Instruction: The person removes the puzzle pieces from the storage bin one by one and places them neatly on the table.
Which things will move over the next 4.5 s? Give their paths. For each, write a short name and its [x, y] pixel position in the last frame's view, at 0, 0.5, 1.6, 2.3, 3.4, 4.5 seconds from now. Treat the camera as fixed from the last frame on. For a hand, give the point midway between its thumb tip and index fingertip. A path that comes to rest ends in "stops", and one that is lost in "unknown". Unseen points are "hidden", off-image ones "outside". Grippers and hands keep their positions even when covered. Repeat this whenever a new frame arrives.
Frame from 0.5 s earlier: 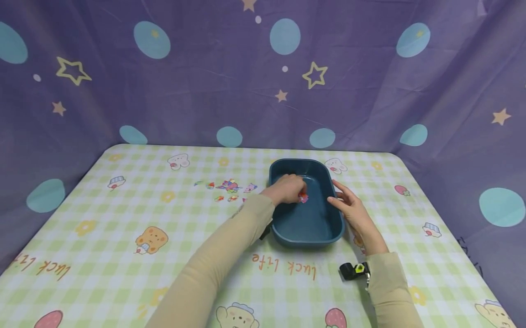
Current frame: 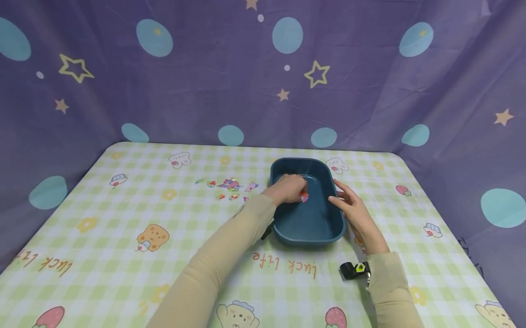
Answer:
large red and purple puzzle piece: [304, 196] [305, 193] [277, 182] [238, 183] [203, 196] [203, 197]
left hand: [298, 195] [297, 192] [272, 182] [233, 184] [199, 195] [206, 189]

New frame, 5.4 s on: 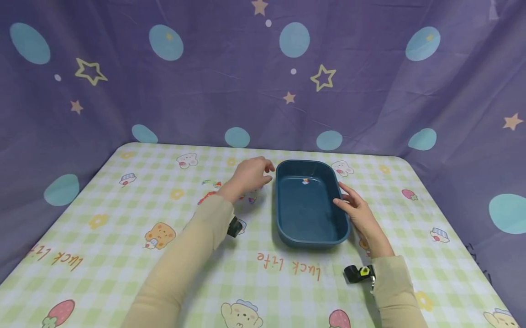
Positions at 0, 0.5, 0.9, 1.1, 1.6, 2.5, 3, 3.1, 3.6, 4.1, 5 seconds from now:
small pink and white puzzle piece: [306, 181] [306, 181] [306, 181] hidden hidden hidden hidden hidden hidden [293, 177] [233, 184]
left hand: [267, 175] [294, 184] [302, 186] [303, 187] [298, 189] [298, 192] [297, 194] [297, 194] [301, 186] [288, 178] [230, 186]

